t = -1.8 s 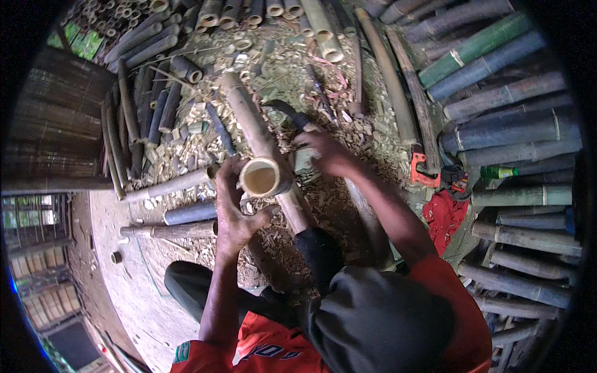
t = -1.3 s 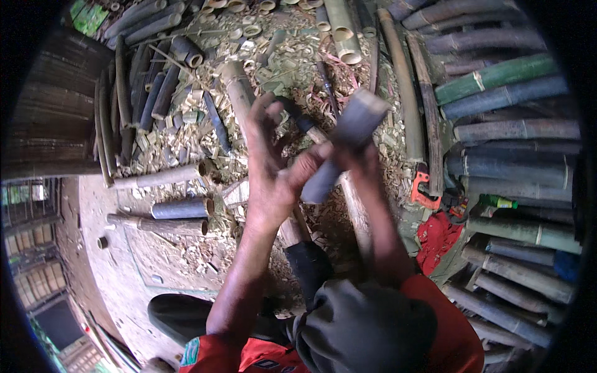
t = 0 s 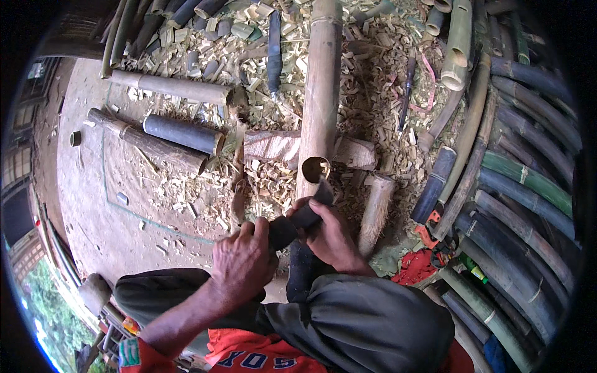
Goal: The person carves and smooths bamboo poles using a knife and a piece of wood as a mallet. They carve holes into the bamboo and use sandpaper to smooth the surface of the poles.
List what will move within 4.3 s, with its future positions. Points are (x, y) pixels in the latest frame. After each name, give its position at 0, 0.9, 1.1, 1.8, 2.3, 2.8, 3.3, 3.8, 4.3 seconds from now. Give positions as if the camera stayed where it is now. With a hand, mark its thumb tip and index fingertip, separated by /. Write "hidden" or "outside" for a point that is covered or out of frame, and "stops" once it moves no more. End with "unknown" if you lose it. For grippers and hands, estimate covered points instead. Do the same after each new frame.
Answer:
curved knife with black wrapping: (304, 215) (327, 220) (298, 223) (288, 217) (281, 213) (301, 215) (309, 183) (347, 171) hidden
left hand: (267, 255)/(260, 233) (334, 258)/(308, 242) (296, 255)/(276, 237) (280, 192)/(282, 185) (273, 242)/(261, 237) (298, 246)/(288, 227) (278, 179)/(276, 177) (367, 213)/(404, 185) (351, 157)/(338, 104)
right hand: (315, 200)/(296, 205) (325, 195)/(320, 205) (300, 198)/(300, 202) (318, 167)/(306, 164) (296, 189)/(292, 197) (305, 190)/(305, 199) (314, 163)/(294, 160) (359, 195)/(369, 179) (348, 144)/(341, 133)

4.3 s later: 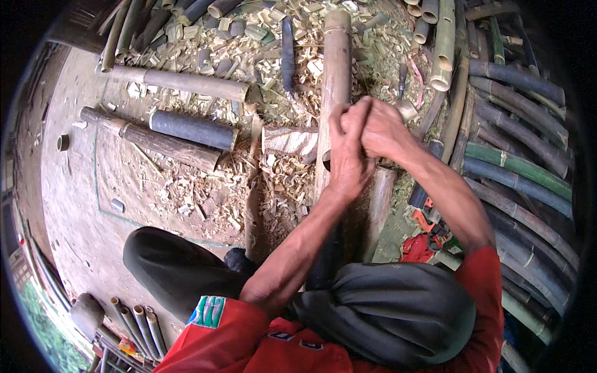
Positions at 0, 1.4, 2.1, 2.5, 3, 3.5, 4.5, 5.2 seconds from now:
short dark bamboo tube: (423, 188) (428, 167) (379, 140) (376, 163) (365, 165) (382, 166) (370, 163) (337, 155)
thick wooden mallet stick: (377, 213) (377, 213) (377, 213) (377, 213) (377, 213) (380, 207) (426, 187) (423, 207)
left hand: (369, 146)/(364, 100) (341, 190)/(340, 186) (402, 163)/(403, 113) (364, 193)/(387, 149) (358, 199)/(375, 151) (398, 194)/(396, 146) (387, 178)/(383, 152) (336, 183)/(330, 134)
right hand: (360, 138)/(355, 127) (410, 181)/(419, 181) (352, 174)/(360, 137) (481, 173)/(493, 130) (500, 152)/(484, 83) (366, 231)/(382, 217) (391, 219)/(436, 184) (402, 176)/(389, 161)

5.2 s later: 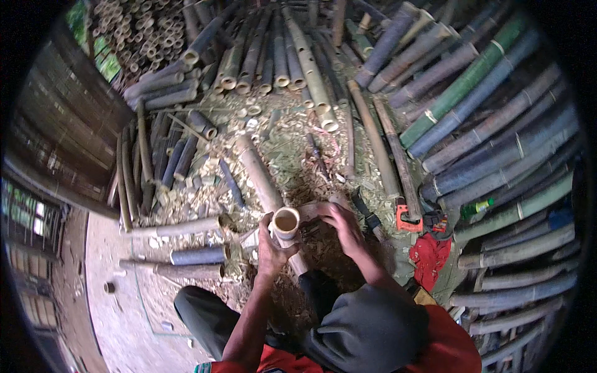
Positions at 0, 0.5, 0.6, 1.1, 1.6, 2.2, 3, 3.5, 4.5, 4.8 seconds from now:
short dark bamboo tube: (285, 227) (281, 230) (279, 237) (290, 242) (291, 191) (381, 164) (375, 175) stops
thick wooden mallet stick: (350, 216) (359, 222) (359, 222) (359, 222) (359, 222) (359, 222) (413, 236) (399, 242) hidden hidden
left hand: (297, 245)/(272, 217) (297, 234)/(287, 219) (297, 233)/(287, 218) (298, 238)/(287, 218) (291, 218)/(283, 198) (254, 268)/(256, 261) (211, 263)/(211, 257) (246, 305)/(241, 290) (338, 369)/(324, 370) (343, 352)/(322, 352)
right hand: (331, 210)/(319, 207) (280, 207)/(276, 220) (275, 205)/(273, 216) (279, 200)/(275, 215) (307, 230)/(323, 188) (367, 207)/(384, 192) (419, 273)/(430, 253) (406, 261)/(414, 249) (391, 223)/(389, 214) (376, 222)/(373, 213)

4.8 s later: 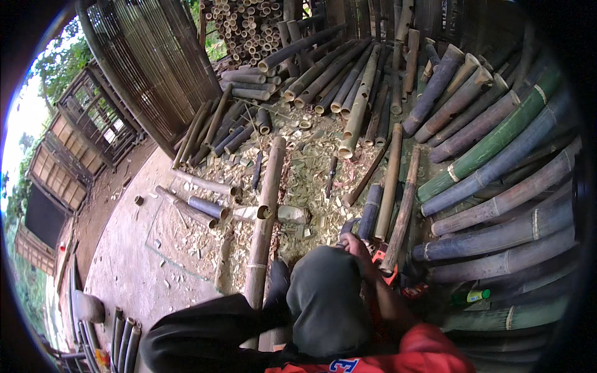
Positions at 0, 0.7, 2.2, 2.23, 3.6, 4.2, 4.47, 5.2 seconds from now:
tan bamboo pole with a round hole: (261, 238) (277, 186) (318, 109) stops
pale green bamboo pole with several holes: (361, 101) (361, 101) (361, 101) (361, 101) (335, 164) (332, 104) (316, 55) (217, 51)
left hand: (244, 340)/(232, 329) (223, 284)/(204, 262) (281, 207)/(275, 194) (280, 218)/(278, 205) (277, 287)/(277, 273) (291, 285)/(287, 258) (233, 206)/(217, 181) outside/(123, 9)
right hand: (339, 248)/(343, 240) (249, 224)/(258, 216) (312, 210)/(314, 206) (315, 207)/(317, 203) (330, 171)/(328, 179) (297, 146)/(305, 133) (278, 123)/(292, 100) (229, 182)/(236, 127)

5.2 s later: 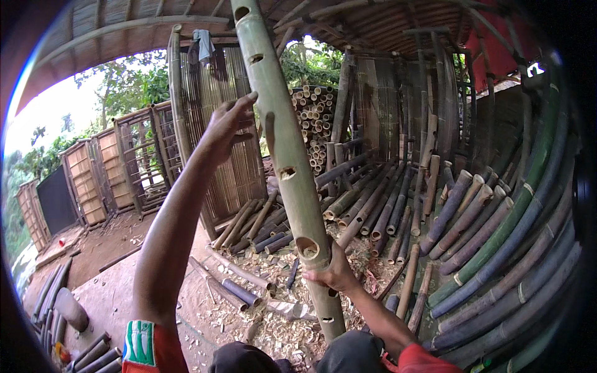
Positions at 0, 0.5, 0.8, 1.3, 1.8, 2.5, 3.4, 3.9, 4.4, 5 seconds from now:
curved knife with black wrapping: (356, 336) (356, 336) (356, 336) (356, 336) (356, 336) (368, 340) outside outside stops
pale green bamboo pole with several holes: (289, 168) (234, 194) (215, 243) (209, 286) (225, 338) (242, 346) (260, 350) (266, 347) (260, 341) (260, 341)
left hand: (254, 98)/(250, 108) (207, 137)/(216, 142) (172, 186)/(177, 187) (164, 263)/(172, 264) (169, 312)/(177, 318) (163, 314)/(171, 320) (189, 321)/(199, 328) (198, 327)/(201, 337) (224, 309)/(224, 308) (179, 288)/(178, 284)
right hand: (305, 275)/(313, 240) (292, 298)/(286, 260) (285, 311)/(285, 276) (289, 345)/(294, 325) (284, 361)/(283, 341) (358, 357)/(369, 360) outside outside outside unknown

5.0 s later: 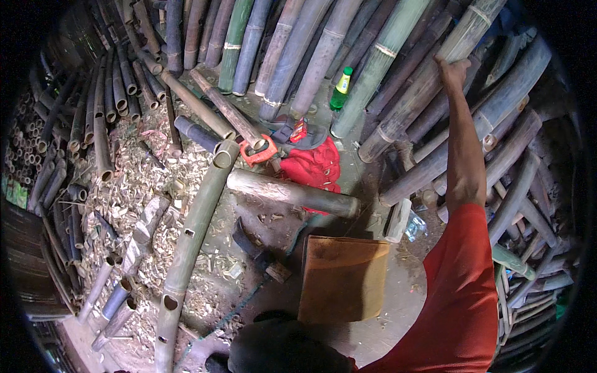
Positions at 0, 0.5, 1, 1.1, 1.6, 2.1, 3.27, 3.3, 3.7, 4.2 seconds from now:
long grey-brown bamboo pole: (443, 63) (449, 60) (480, 37) (465, 15) (95, 60) hidden (135, 315) (133, 317) (145, 311) (134, 343)
left hand: (121, 367)/(118, 367) (101, 337)/(94, 333) unknown
right hand: (430, 55)/(463, 63) (433, 54)/(464, 57) (410, 42)/(443, 42) (407, 21)/(438, 18) unknown

